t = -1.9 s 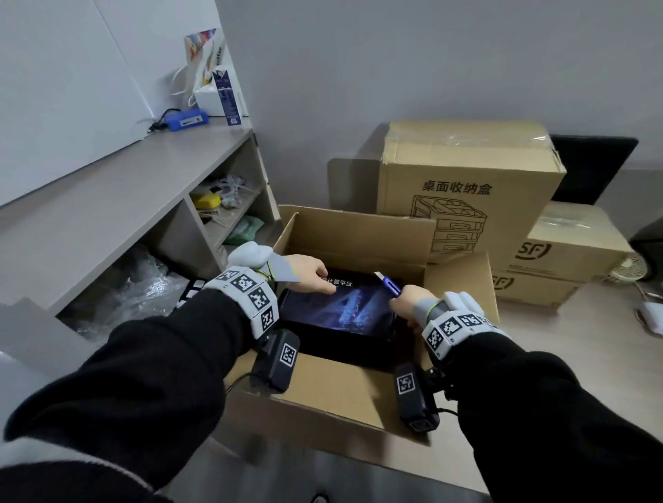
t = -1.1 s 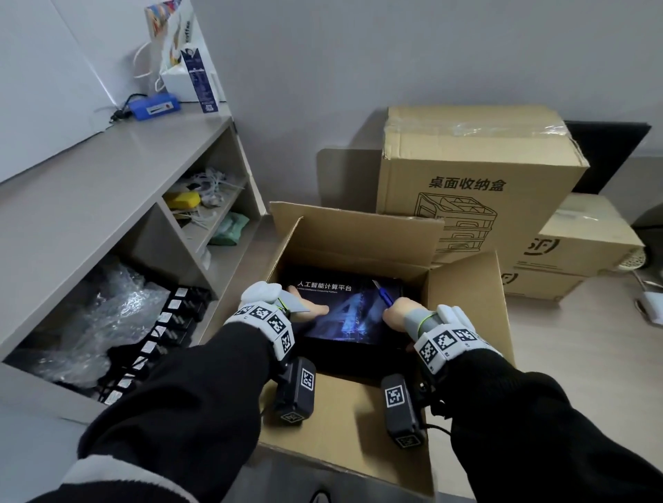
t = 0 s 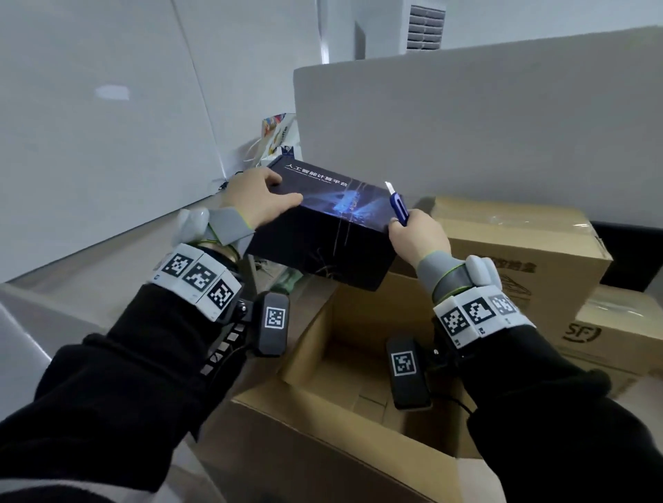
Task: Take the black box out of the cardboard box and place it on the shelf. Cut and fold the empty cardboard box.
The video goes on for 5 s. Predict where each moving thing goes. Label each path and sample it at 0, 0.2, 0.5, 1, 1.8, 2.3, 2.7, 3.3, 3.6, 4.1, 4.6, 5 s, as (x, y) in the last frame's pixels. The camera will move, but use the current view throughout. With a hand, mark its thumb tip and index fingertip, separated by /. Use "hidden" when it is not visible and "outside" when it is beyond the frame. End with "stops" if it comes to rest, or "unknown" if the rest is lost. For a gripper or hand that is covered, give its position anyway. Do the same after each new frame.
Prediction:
black product box: (326, 226) (282, 210) (238, 196) (226, 193) (242, 182) (241, 183) (220, 172) (241, 183) stops
brown cardboard box with flaps: (368, 389) (368, 389) (368, 389) (368, 389) (368, 389) (368, 389) (368, 389) (368, 389) (368, 389) (360, 372) (345, 342) (334, 340)
blue utility knife: (399, 207) (350, 194) (294, 181) (259, 175) (271, 165) (279, 160) (321, 176) (473, 262) (496, 314) (509, 326) (460, 287) (433, 290)
left hand: (299, 193)/(281, 179) (257, 182)/(246, 172) (214, 172)/(206, 166) (210, 185)/(197, 175) (215, 178)/(209, 165) (216, 175)/(208, 156) (278, 170)/(271, 144) (428, 339)/(427, 312) (428, 404)/(417, 374) (447, 488)/(419, 465) (415, 407)/(398, 384) (338, 318)/(337, 310)
right hand: (395, 221)/(394, 229) (346, 205)/(347, 212) (289, 189)/(292, 196) (255, 179)/(263, 181) (264, 169)/(271, 170) (270, 162)/(284, 154) (314, 178)/(321, 186) (466, 266)/(464, 274) (497, 329)/(502, 333) (507, 352)/(515, 340) (453, 296)/(451, 311) (409, 299)/(409, 322)

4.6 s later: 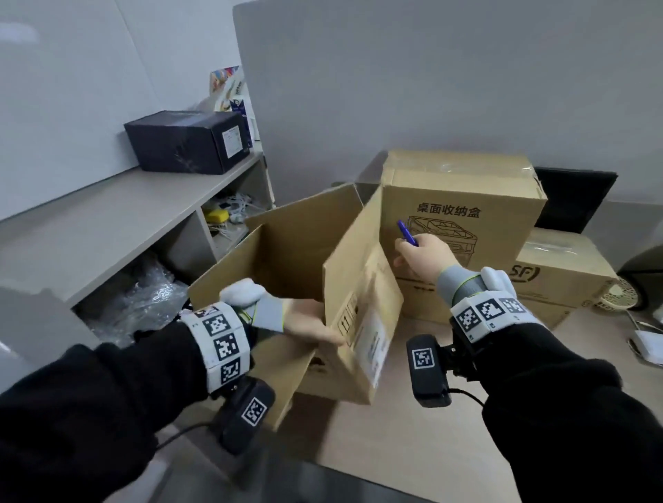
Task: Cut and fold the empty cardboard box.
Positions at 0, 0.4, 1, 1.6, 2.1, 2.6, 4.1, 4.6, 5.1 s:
brown cardboard box with flaps: (311, 301) (300, 300) (290, 301) (293, 313) (299, 314) (307, 325) (318, 330) stops
blue utility knife: (407, 233) (382, 238) (345, 244) (341, 250) (343, 241) (351, 215) (332, 220) (332, 225) (341, 239)
left hand: (357, 345)/(348, 329) (280, 267)/(282, 261) (216, 258)/(212, 252) (298, 246)/(295, 227) (303, 238)/(298, 231) (323, 214)/(324, 204) (331, 216)/(321, 210) (331, 215)/(318, 205) (331, 214)/(316, 203)
right hand: (400, 242)/(399, 257) (358, 248)/(361, 272) (344, 248)/(345, 265) (337, 252)/(339, 266) (336, 249)/(339, 262) (344, 219)/(345, 229) (340, 222)/(332, 234) (339, 230)/(336, 242) (346, 240)/(342, 254)

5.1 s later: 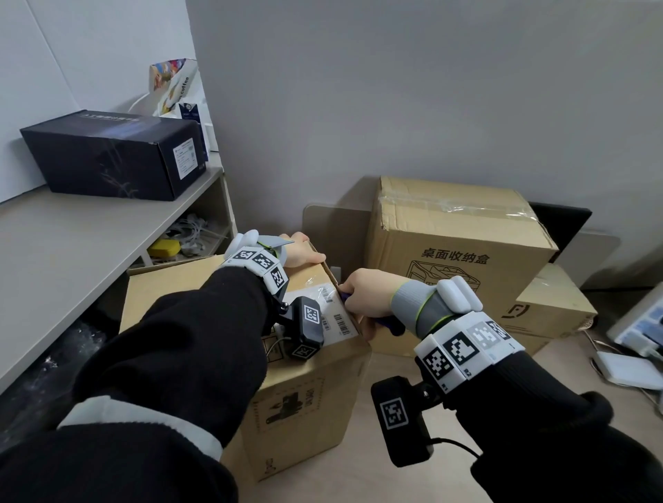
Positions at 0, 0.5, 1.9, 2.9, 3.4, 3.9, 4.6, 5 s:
brown cardboard box with flaps: (290, 363) (291, 371) (281, 407) (327, 398) (336, 410) (349, 427) stops
blue utility knife: (347, 297) (395, 307) (397, 407) (442, 315) (452, 348) (448, 351) (446, 371) (474, 396)
left hand: (322, 256)/(301, 239) (320, 256)/(295, 241) (320, 303)/(324, 261) (334, 297)/(307, 280) (411, 311)/(376, 287) (413, 315)/(391, 296) (417, 313)/(393, 282) (416, 311)/(393, 278)
right hand: (355, 301)/(348, 315) (382, 293)/(363, 282) (385, 380)/(384, 393) (440, 308)/(431, 303) (447, 340)/(436, 352) (447, 342)/(444, 355) (444, 366)/(435, 381) (460, 394)/(468, 414)

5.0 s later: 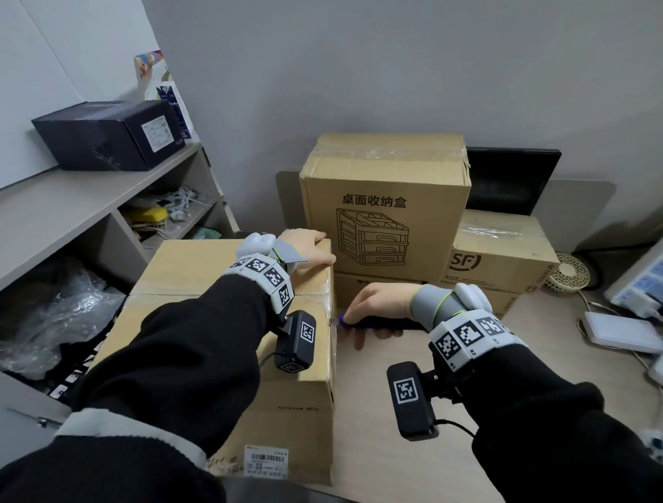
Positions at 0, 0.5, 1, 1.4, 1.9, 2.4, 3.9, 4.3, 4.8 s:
brown cardboard box with flaps: (261, 353) (256, 348) (225, 350) (217, 347) (221, 351) (219, 355) (247, 348) (254, 351) (258, 359)
blue utility knife: (357, 323) (282, 259) (161, 280) (151, 282) (148, 295) (146, 299) (244, 294) (264, 296) (261, 298)
left hand: (335, 255)/(324, 228) (223, 239)/(217, 225) (142, 308)/(137, 298) (143, 310)/(130, 291) (157, 318)/(126, 300) (154, 320)/(118, 306) (173, 313)/(144, 294) (178, 308)/(161, 287) (251, 317)/(245, 292)
right hand: (345, 320)/(348, 337) (281, 264)/(276, 272) (165, 285)/(166, 289) (158, 283)/(162, 292) (151, 294)/(144, 294) (153, 298)/(153, 301) (250, 292)/(241, 292) (268, 290)/(256, 294) (267, 296)/(262, 299)

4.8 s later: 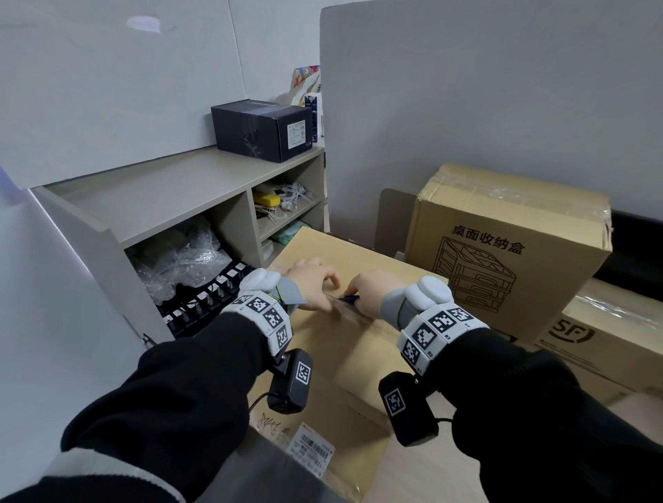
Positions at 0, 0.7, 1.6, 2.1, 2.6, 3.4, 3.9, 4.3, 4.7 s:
brown cardboard box with flaps: (331, 353) (325, 366) (320, 398) (316, 400) (316, 397) (321, 396) (323, 396) (324, 396) (322, 403)
blue utility knife: (350, 299) (354, 321) (354, 355) (342, 356) (369, 372) (392, 385) (408, 392) (411, 351) (402, 353)
left hand: (336, 312)/(336, 288) (329, 319)/(312, 314) (329, 376)/(312, 355) (330, 380)/(307, 352) (330, 378)/(310, 351) (351, 399)/(340, 369) (351, 401)/(339, 364) (354, 400)/(347, 374) (356, 400)/(341, 371)
right hand: (357, 299)/(350, 300) (357, 320)/(351, 321) (363, 351)/(360, 357) (349, 350)/(341, 352) (377, 368)/(368, 371) (400, 382)/(393, 384) (420, 387)/(414, 393) (419, 358)/(409, 359) (411, 358)/(401, 352)

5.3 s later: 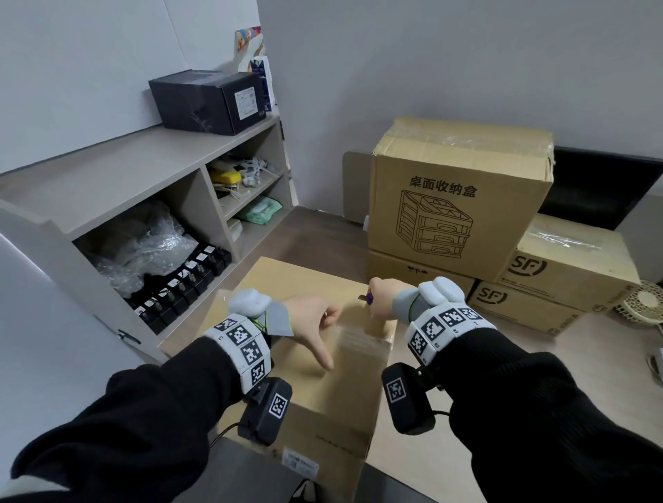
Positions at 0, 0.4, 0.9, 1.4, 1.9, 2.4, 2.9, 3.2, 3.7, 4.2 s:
brown cardboard box with flaps: (311, 368) (294, 348) (274, 294) (283, 242) (280, 219) (300, 203) (281, 212) (273, 236) (280, 252) (255, 251)
blue utility knife: (368, 298) (357, 275) (356, 206) (378, 160) (396, 123) (400, 37) (351, 9) (297, 27) (314, 103) (300, 79)
left hand: (334, 366)/(326, 322) (297, 312)/(272, 282) (256, 223)/(243, 194) (231, 174)/(234, 185) (291, 252)/(270, 220) (311, 228)/(292, 195) (279, 238)/(264, 194) (280, 255)/(272, 217) (271, 284)/(269, 219) (211, 339)/(204, 263)
right hand: (374, 305)/(377, 294) (346, 297)/(364, 280) (360, 207)/(367, 207) (378, 168)/(382, 173) (378, 128)/(391, 140) (399, 55)/(402, 62) (354, 6)/(363, 43) (266, 66)/(298, 63) (301, 133)/(311, 125) (294, 108)/(299, 95)

